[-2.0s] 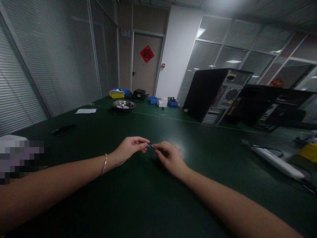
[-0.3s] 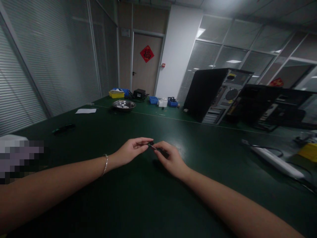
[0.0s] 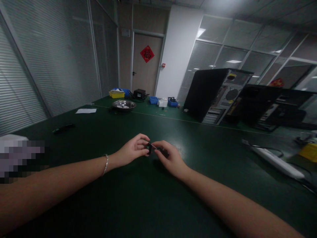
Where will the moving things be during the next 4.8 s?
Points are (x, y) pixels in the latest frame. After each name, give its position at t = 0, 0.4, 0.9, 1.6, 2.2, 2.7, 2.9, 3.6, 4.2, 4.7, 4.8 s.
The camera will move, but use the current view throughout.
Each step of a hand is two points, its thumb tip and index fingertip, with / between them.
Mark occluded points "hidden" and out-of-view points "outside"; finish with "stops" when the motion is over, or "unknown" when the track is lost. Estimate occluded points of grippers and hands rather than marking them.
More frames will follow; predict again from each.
left hand: (150, 152)/(151, 141) (148, 144)/(146, 141) (148, 147)/(151, 142) (149, 149)/(152, 144) (149, 149)/(152, 144) (148, 148)/(151, 144) (148, 148)/(152, 144) (150, 153)/(152, 153) (147, 142)/(147, 142) (148, 147)/(149, 141) (148, 151)/(151, 140)

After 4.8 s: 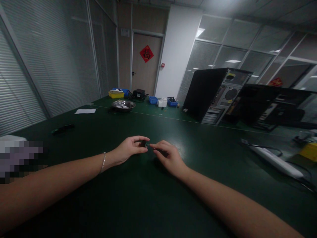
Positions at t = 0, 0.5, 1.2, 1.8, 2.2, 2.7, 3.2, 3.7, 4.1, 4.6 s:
small black plastic casing: (145, 144) (147, 144) (147, 147) (146, 155) (146, 155) (143, 154) (144, 148) (144, 148) (145, 147) (147, 151)
small green circuit board: (147, 144) (147, 143) (147, 146) (149, 152) (150, 156) (149, 155) (152, 153) (152, 153) (152, 150) (150, 150)
left hand: (148, 151)/(150, 140) (147, 144)/(151, 141) (148, 149)/(151, 144) (149, 156)/(153, 157) (148, 151)/(151, 151) (152, 163)/(144, 153) (146, 155)/(149, 145) (147, 155)/(149, 145) (147, 154)/(149, 144) (149, 161)/(153, 148)
right hand: (156, 151)/(149, 146) (157, 149)/(151, 144) (155, 151)/(149, 146) (157, 149)/(151, 144) (157, 149)/(152, 144) (153, 158)/(148, 147) (152, 160)/(148, 147) (154, 160)/(149, 147) (153, 154)/(153, 139) (152, 156)/(151, 139)

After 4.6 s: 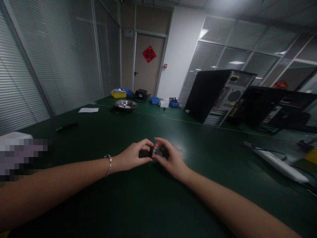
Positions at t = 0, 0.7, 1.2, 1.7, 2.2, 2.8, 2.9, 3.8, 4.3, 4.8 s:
small gray-handled screwdriver: (162, 149) (162, 151) (161, 152) (162, 148) (160, 150) (160, 151) (160, 151) (156, 152) (162, 153) (162, 153)
small black plastic casing: (151, 152) (152, 151) (151, 150) (151, 148) (149, 144) (148, 146) (148, 147) (144, 148) (150, 149) (150, 150)
small green circuit board: (154, 151) (154, 151) (153, 151) (151, 147) (149, 143) (147, 145) (147, 145) (143, 147) (150, 149) (150, 149)
left hand: (152, 161)/(156, 150) (153, 162)/(155, 149) (154, 156)/(154, 150) (151, 152)/(157, 146) (147, 143)/(153, 142) (149, 149)/(152, 144) (149, 149)/(152, 145) (146, 152)/(150, 147) (153, 154)/(157, 148) (152, 155)/(156, 148)
right hand: (155, 157)/(155, 140) (155, 157)/(155, 141) (154, 158)/(154, 143) (160, 151)/(156, 142) (159, 152)/(153, 145) (159, 153)/(153, 148) (159, 153)/(153, 149) (153, 152)/(149, 153) (159, 152)/(155, 154) (158, 153)/(155, 155)

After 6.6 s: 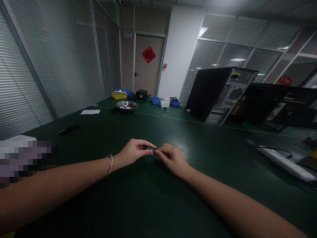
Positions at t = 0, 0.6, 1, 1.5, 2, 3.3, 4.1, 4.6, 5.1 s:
small black plastic casing: (151, 149) (152, 147) (152, 152) (151, 147) (151, 149) (150, 158) (149, 156) (152, 150) (152, 152)
small green circuit board: (151, 149) (152, 147) (153, 152) (151, 146) (152, 148) (152, 160) (153, 158) (156, 150) (154, 151)
left hand: (153, 154)/(157, 148) (151, 145)/(156, 143) (153, 157)/(159, 145) (152, 151)/(155, 145) (152, 152)/(155, 146) (153, 155)/(158, 156) (154, 165)/(152, 154) (154, 159)/(155, 147) (155, 162)/(156, 149)
right hand: (157, 152)/(155, 155) (158, 150)/(155, 153) (157, 152)/(154, 154) (159, 149)/(156, 153) (159, 150)/(156, 155) (159, 149)/(157, 153) (157, 161)/(156, 156) (158, 154)/(158, 148) (156, 156)/(155, 150)

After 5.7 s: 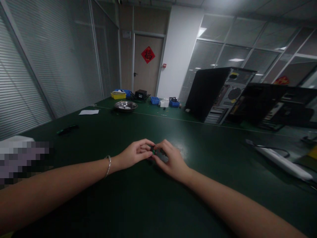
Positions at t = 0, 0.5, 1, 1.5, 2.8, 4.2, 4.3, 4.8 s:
left hand: (153, 155)/(155, 148) (153, 157)/(154, 150) (152, 149)/(154, 147) (152, 148)/(155, 147) (152, 154)/(157, 149) (152, 150)/(157, 146) (149, 143)/(155, 143) (151, 153)/(156, 142)
right hand: (156, 157)/(154, 151) (155, 160)/(152, 153) (159, 151)/(155, 150) stops

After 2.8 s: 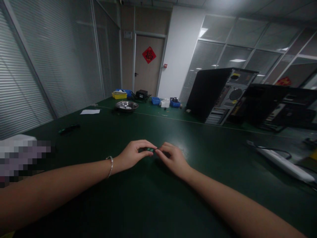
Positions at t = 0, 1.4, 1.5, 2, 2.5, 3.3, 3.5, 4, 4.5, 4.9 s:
small black plastic casing: (150, 150) (151, 148) (151, 147) (152, 150) (150, 145) (152, 149) (151, 147) (149, 156) (149, 156) (149, 150)
small green circuit board: (150, 149) (151, 148) (151, 145) (154, 149) (150, 144) (152, 149) (152, 146) (152, 152) (153, 158) (153, 155)
left hand: (152, 154)/(158, 149) (153, 151)/(157, 146) (150, 144)/(156, 143) (152, 153)/(157, 142) (151, 148)/(151, 143) (152, 151)/(155, 146) (151, 147)/(154, 144) (153, 155)/(157, 157) (155, 165)/(152, 154) (152, 157)/(154, 148)
right hand: (157, 151)/(157, 156) (158, 151)/(157, 156) (158, 150)/(157, 155) (159, 151)/(155, 152) (159, 150)/(156, 154) (159, 151)/(156, 154) (159, 150)/(157, 153) (159, 150)/(157, 153) (156, 160)/(154, 154) (156, 159)/(156, 155)

